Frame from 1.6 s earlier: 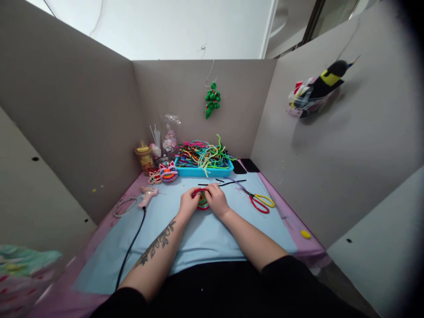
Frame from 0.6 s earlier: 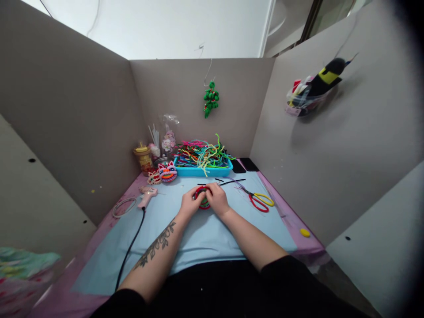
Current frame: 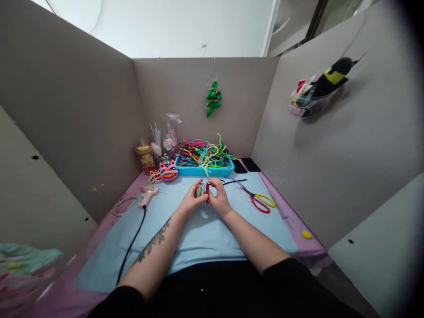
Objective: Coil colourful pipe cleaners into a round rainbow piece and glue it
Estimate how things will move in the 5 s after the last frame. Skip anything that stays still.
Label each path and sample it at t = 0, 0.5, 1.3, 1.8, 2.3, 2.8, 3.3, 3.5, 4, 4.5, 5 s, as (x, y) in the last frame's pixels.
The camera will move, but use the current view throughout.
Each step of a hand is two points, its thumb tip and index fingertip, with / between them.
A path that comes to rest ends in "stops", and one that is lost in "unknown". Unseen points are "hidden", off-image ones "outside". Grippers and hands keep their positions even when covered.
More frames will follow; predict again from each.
round rainbow pipe cleaner coil: (203, 192) (199, 189) (196, 186) (198, 188) (197, 186) (207, 194) (207, 195) (208, 195) (209, 196) (197, 192) (190, 188)
left hand: (208, 196)/(203, 180) (207, 195)/(200, 179) (204, 192)/(193, 176) unknown
right hand: (209, 190)/(209, 183) (204, 191)/(204, 191) (210, 185)/(205, 184) (206, 190)/(203, 186) (204, 191)/(203, 182) (210, 188)/(208, 184) (209, 188)/(209, 187) (209, 188)/(210, 188) (209, 188)/(209, 189) (240, 178)/(238, 178) (241, 185)/(241, 184)

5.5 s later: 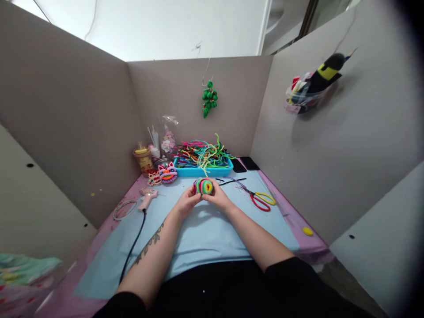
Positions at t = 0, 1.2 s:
left hand: (201, 194)/(203, 184) (180, 189)/(178, 186)
right hand: (203, 198)/(205, 179) (188, 206)/(188, 204)

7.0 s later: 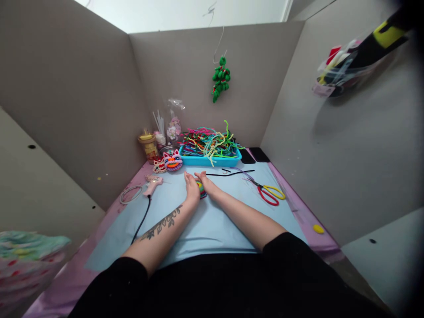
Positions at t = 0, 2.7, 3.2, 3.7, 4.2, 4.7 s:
right hand: (203, 170)/(194, 173) (202, 172)/(198, 171) (199, 197)/(202, 179) (199, 197)/(201, 177) (202, 199)/(204, 176) (204, 194)/(201, 182)

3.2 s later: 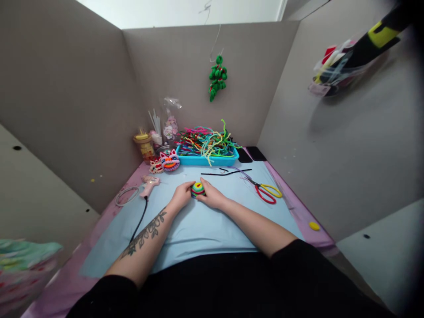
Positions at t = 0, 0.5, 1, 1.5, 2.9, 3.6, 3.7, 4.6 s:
left hand: (189, 190)/(196, 184) (188, 192)/(195, 184) (187, 190)/(191, 182) (195, 194)/(196, 185) (189, 189)/(191, 175) (190, 194)/(191, 178) (190, 196)/(191, 179) (194, 196)/(198, 180)
right hand: (196, 199)/(199, 180) (197, 198)/(199, 178) (200, 200)/(201, 177) (202, 195)/(199, 183) (210, 191)/(200, 178) (204, 191)/(196, 180) (203, 192)/(196, 179) (201, 196)/(194, 180)

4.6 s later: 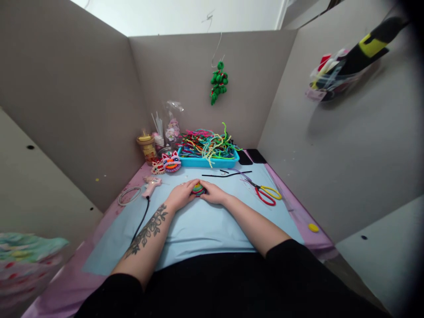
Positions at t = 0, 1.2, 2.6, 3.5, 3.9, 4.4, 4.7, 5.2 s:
left hand: (194, 196)/(199, 180) (196, 196)/(193, 177) (190, 189)/(191, 183) (184, 199)/(181, 178) (187, 195)/(184, 177) (199, 201)/(199, 184) (194, 200)/(195, 180) (191, 197)/(187, 175)
right hand: (201, 196)/(195, 180) (205, 194)/(198, 181) (203, 193)/(197, 180) (209, 194)/(202, 179) (208, 195)/(202, 179) (245, 160)/(248, 157) (236, 159)/(245, 157) (236, 155)/(247, 153)

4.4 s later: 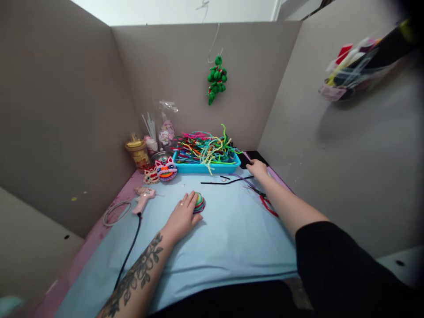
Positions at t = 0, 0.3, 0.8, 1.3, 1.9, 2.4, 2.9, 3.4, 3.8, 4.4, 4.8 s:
left hand: (199, 216)/(199, 195) (194, 215)/(193, 192) (191, 212)/(184, 188) (190, 209)/(182, 187) (192, 207)/(188, 192) (192, 208)/(190, 195) (194, 208)/(191, 196) (191, 203)/(183, 188) (188, 203)/(183, 189) (192, 207)/(185, 192) (193, 210)/(194, 197)
right hand: (247, 165)/(249, 161) (237, 163)/(246, 160) (236, 158)/(247, 156) (251, 163)/(248, 158) (236, 168)/(233, 160) (194, 209)/(194, 190) (193, 210)/(195, 191) (189, 215)/(194, 195) (195, 211)/(198, 192) (196, 214)/(198, 195) (196, 216)/(196, 196)

